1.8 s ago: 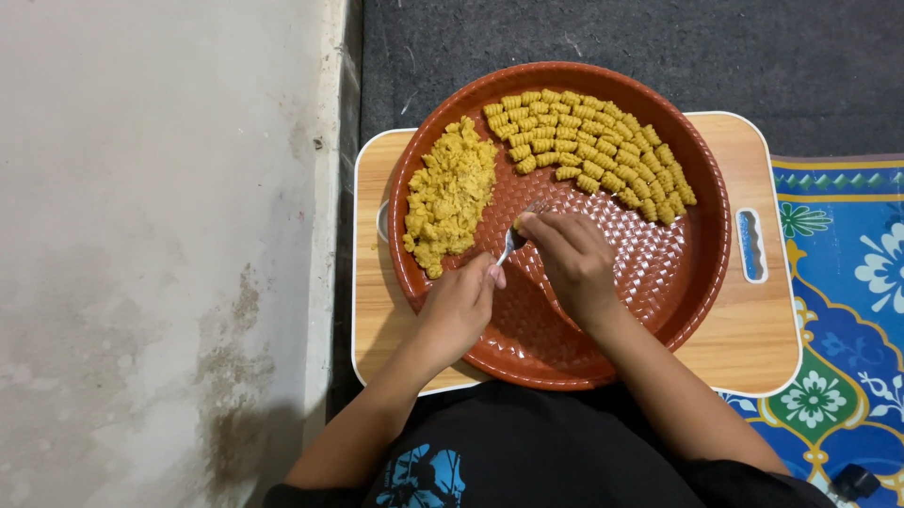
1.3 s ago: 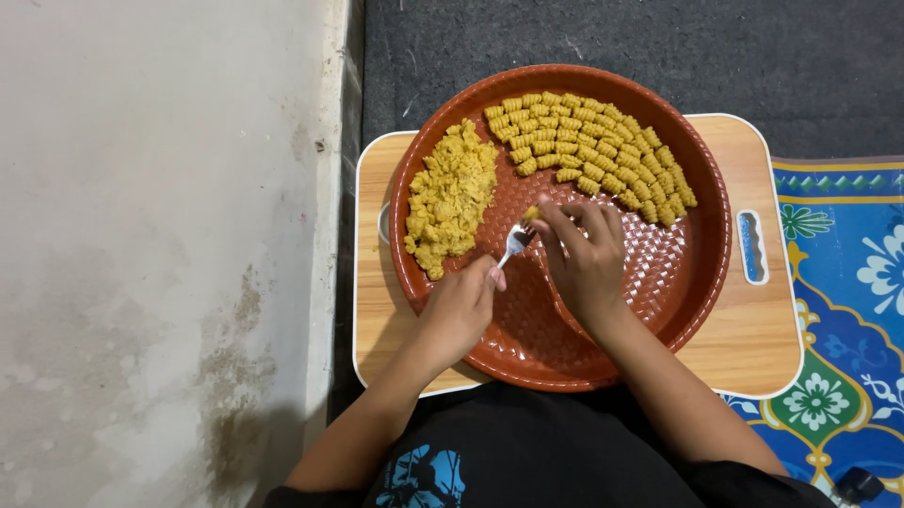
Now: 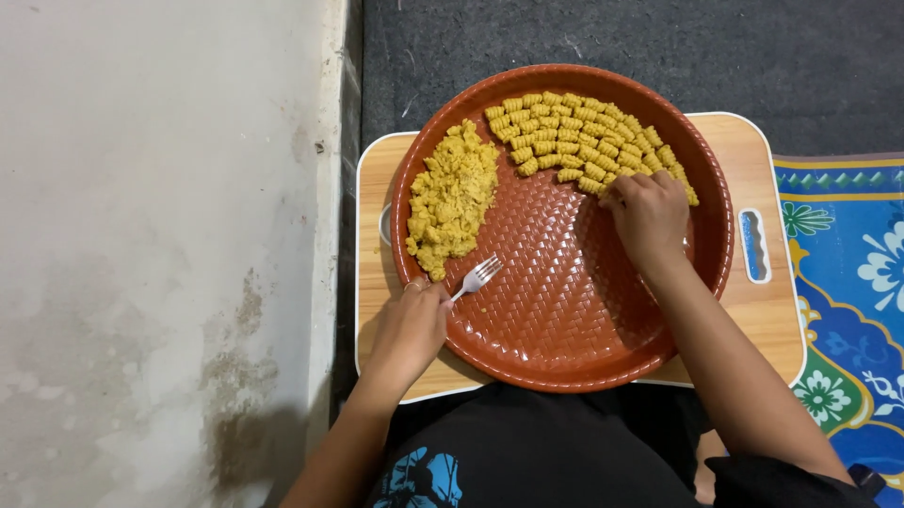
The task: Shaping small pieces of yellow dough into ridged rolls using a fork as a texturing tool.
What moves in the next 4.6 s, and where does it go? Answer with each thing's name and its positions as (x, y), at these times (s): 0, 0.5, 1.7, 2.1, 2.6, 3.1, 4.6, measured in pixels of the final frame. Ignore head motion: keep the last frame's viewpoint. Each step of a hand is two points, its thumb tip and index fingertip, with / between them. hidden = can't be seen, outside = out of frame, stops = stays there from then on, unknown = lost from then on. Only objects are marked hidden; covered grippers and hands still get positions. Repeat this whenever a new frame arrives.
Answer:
metal fork: (465, 288) (464, 292) (493, 285) (493, 285) (493, 285) (493, 285) hidden
left hand: (447, 305)/(445, 307) (441, 308)/(440, 307) (445, 274)/(440, 277) (446, 221)/(440, 210) (466, 208)/(460, 202) (470, 191)/(465, 176) (514, 196)/(575, 207)
right hand: (607, 207)/(617, 194) (487, 205)/(457, 190) (475, 202)/(472, 182) (479, 199)/(464, 193) (485, 175)/(466, 185) (503, 180)/(492, 175) (481, 281)/(463, 200)

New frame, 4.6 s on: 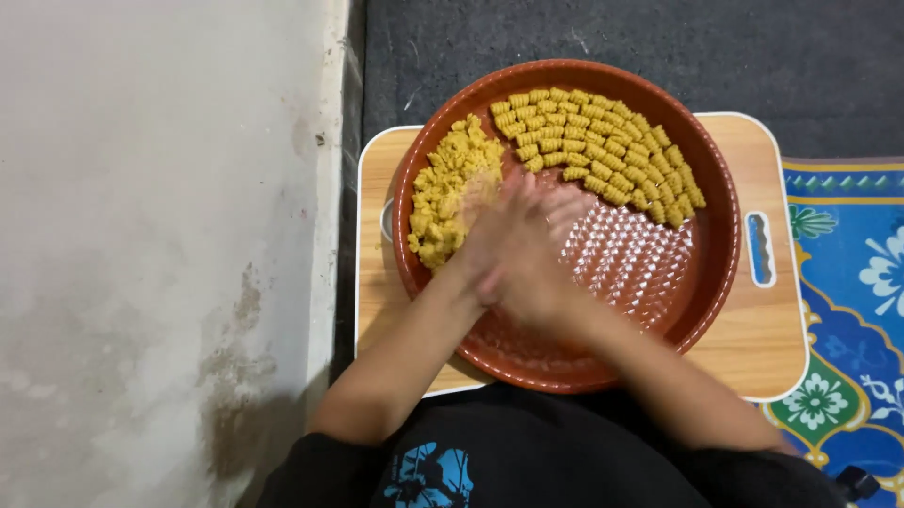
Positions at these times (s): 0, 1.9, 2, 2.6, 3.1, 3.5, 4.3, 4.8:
small yellow dough piece: hidden hidden hidden hidden hidden (544, 226) (572, 205) (557, 231)
left hand: (514, 188)/(575, 200) (515, 189)/(568, 207) (521, 208)/(578, 223) (511, 205)/(577, 224) (498, 197)/(551, 201) (514, 184)/(544, 176) (493, 294)/(486, 292) (495, 279)/(508, 291)
right hand: (480, 275)/(463, 191) (481, 294)/(480, 251) (518, 227)/(513, 133) (498, 224)/(486, 152) (476, 270)/(450, 216) (570, 162)/(521, 130) (575, 207)/(570, 186) (556, 242)/(550, 219)

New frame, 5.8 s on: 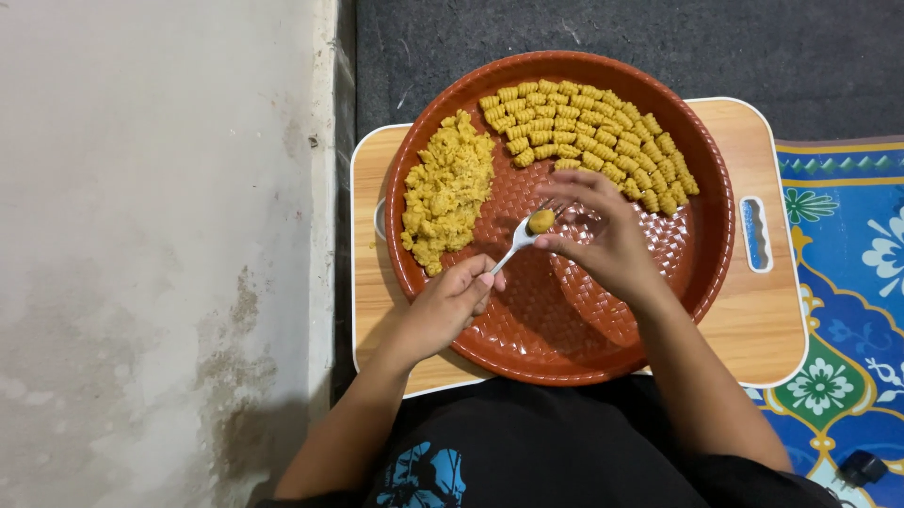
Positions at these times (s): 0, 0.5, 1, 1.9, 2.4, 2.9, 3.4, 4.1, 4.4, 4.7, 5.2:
small yellow dough piece: (541, 222) (548, 217) (559, 217) (567, 217) (562, 221) (559, 225) (562, 222) (558, 222) (554, 226) (555, 224) (549, 211)
right hand: (532, 239)/(539, 188) (528, 235)/(537, 196) (534, 230)/(544, 186) (552, 210)/(545, 204) (567, 200)/(546, 201) (572, 197)/(549, 212) (549, 215)/(543, 212) (549, 208)/(539, 210) (564, 196)/(544, 207) (573, 194)/(546, 210) (523, 237)/(542, 221)

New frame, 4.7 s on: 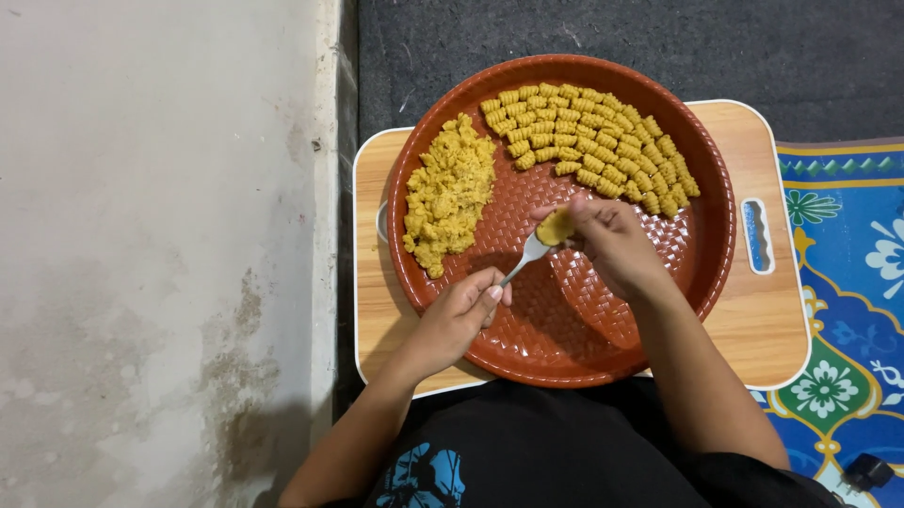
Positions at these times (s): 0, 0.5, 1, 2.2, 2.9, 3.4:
small yellow dough piece: (555, 227) (549, 214) (545, 211) (542, 206) (540, 208) (535, 215)
right hand: (573, 197)/(546, 213) (524, 240)/(543, 224) (529, 229)/(537, 222) (527, 221)/(536, 212) (540, 215)/(542, 205) (535, 221)/(536, 216)

